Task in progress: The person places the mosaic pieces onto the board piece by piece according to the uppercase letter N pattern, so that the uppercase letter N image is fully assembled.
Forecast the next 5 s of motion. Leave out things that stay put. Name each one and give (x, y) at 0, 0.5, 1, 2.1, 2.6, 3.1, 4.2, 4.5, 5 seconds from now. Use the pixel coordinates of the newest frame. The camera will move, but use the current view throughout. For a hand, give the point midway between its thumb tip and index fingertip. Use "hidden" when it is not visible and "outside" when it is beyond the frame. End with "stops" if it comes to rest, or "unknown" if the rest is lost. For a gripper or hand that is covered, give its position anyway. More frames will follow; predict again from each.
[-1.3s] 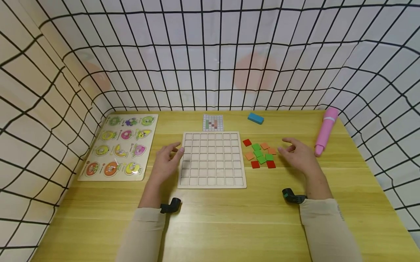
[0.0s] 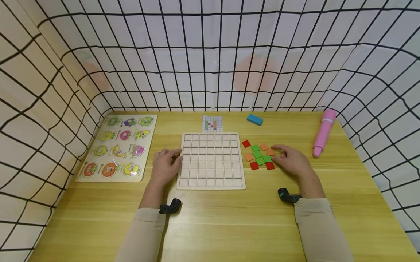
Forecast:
orange square mosaic tile: (270, 152) (270, 153) (270, 153) (264, 150) (250, 150) (238, 150) (220, 150) stops
right hand: (273, 152) (273, 153) (274, 153) (266, 150) (254, 150) (240, 150) (223, 149) stops

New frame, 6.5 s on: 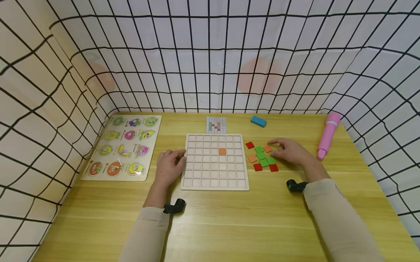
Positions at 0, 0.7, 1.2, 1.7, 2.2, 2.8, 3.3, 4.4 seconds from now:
orange square mosaic tile: (267, 148) (268, 148) (268, 149) (269, 149) (269, 149) (258, 155) (244, 159) (222, 157)
right hand: (271, 148) (269, 149) (271, 149) (271, 149) (271, 150) (260, 155) (246, 160) (225, 157)

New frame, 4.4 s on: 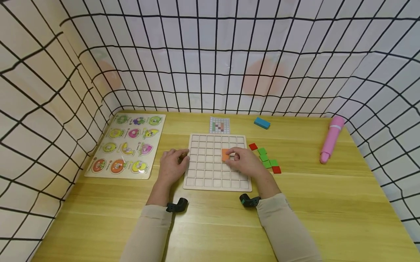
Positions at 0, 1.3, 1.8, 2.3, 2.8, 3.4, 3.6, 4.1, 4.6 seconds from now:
right hand: (228, 158) (230, 157) (249, 150) (260, 154) (260, 159) stops

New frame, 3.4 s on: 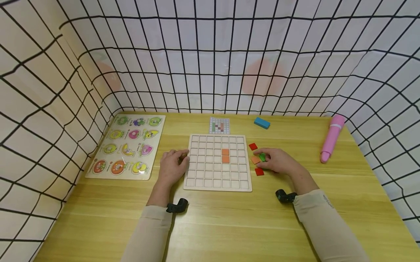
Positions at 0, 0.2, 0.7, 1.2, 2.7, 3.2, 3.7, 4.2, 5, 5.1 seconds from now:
orange square mosaic tile: (256, 160) (256, 160) (256, 160) (257, 161) (234, 167) (227, 167) stops
right hand: (257, 159) (257, 159) (257, 160) (258, 161) (237, 169) (229, 168) (228, 168) (228, 167) (253, 164) (255, 165)

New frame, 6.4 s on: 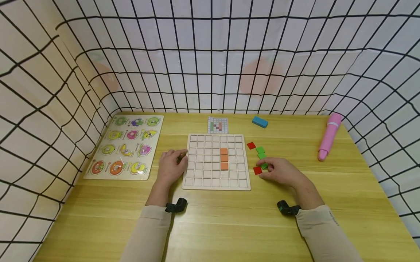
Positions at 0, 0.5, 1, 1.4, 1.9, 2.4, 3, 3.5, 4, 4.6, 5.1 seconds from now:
red square mosaic tile: (257, 170) (258, 170) (258, 170) (252, 169) (239, 169) (228, 172) (225, 174) stops
right hand: (260, 170) (261, 172) (260, 171) (255, 170) (241, 172) (231, 174) (228, 175) (228, 176) (235, 173) (259, 167) (273, 164)

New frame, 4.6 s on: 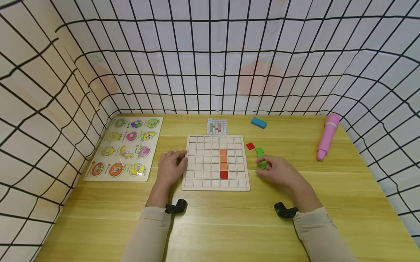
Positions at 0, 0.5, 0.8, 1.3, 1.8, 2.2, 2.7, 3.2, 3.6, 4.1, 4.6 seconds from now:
red square mosaic tile: (273, 168) (273, 168) (274, 167) (278, 166) (278, 167) (278, 167) (278, 167) (277, 168) (272, 164) (258, 166) (246, 168)
right hand: (258, 168) (272, 164) (274, 165) (277, 166) (280, 167) (280, 167) (281, 167) (279, 167) (275, 165) (261, 166) (248, 169)

